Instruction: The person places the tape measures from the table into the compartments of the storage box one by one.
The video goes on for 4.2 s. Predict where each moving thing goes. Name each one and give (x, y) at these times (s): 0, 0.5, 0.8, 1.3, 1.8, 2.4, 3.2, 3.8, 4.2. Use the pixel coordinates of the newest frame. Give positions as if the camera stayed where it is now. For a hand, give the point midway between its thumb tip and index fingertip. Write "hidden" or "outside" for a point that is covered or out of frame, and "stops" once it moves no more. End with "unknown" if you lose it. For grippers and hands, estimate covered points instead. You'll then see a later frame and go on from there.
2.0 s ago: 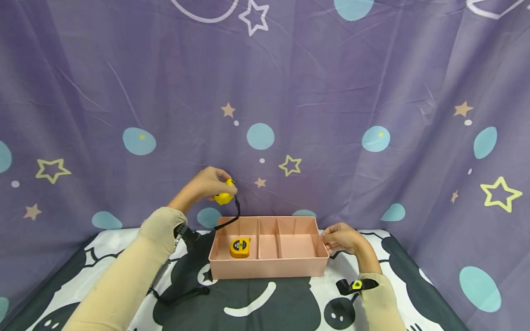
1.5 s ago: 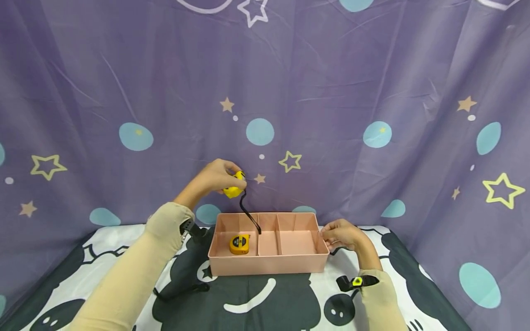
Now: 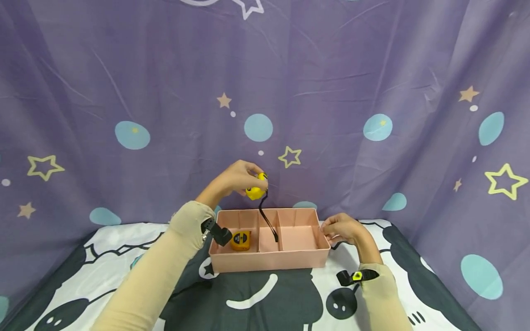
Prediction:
yellow tape measure with black strap: (256, 188) (265, 193) (271, 199) (273, 209) (272, 215) (270, 219) (270, 222) (268, 225) (268, 227)
left hand: (260, 183) (268, 186) (273, 193) (276, 204) (272, 213) (272, 217) (269, 220) (268, 223) (269, 224)

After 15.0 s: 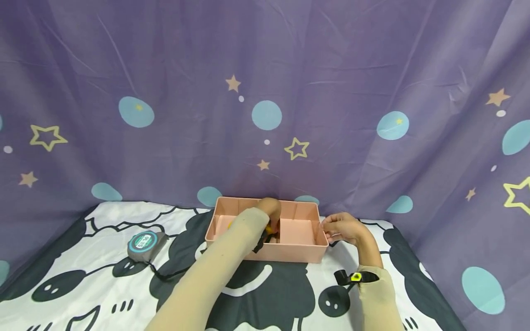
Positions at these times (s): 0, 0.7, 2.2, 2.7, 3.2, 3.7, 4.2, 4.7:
left hand: (266, 228) (267, 227) (269, 220) (240, 208) (197, 209) (174, 219) (163, 233) (152, 246)

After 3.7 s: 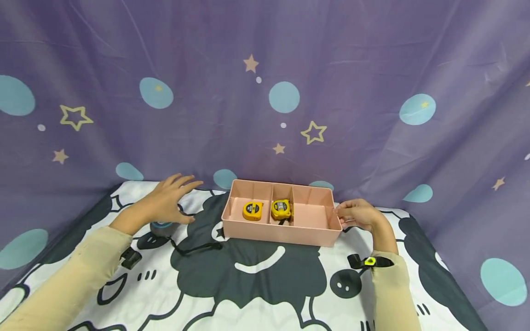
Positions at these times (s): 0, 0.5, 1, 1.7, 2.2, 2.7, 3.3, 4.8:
gray and teal tape measure: (165, 224) (165, 224) (173, 219) (171, 220) (171, 219) (170, 218) (170, 219) (177, 217)
left hand: (193, 201) (182, 213) (172, 225) stops

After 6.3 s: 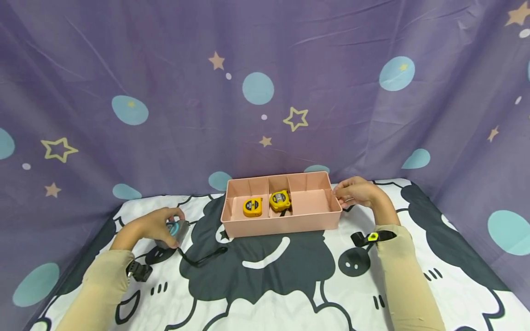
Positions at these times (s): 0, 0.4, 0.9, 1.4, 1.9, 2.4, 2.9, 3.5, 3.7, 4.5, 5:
gray and teal tape measure: (172, 229) (171, 224) (175, 216) (175, 202) (177, 185) (182, 169) (190, 163) (215, 162) (228, 159) (262, 152) hidden
left hand: (174, 236) (174, 232) (177, 222) (178, 208) (181, 187) (184, 169) (189, 160) (214, 154) (226, 152) (261, 143) unknown

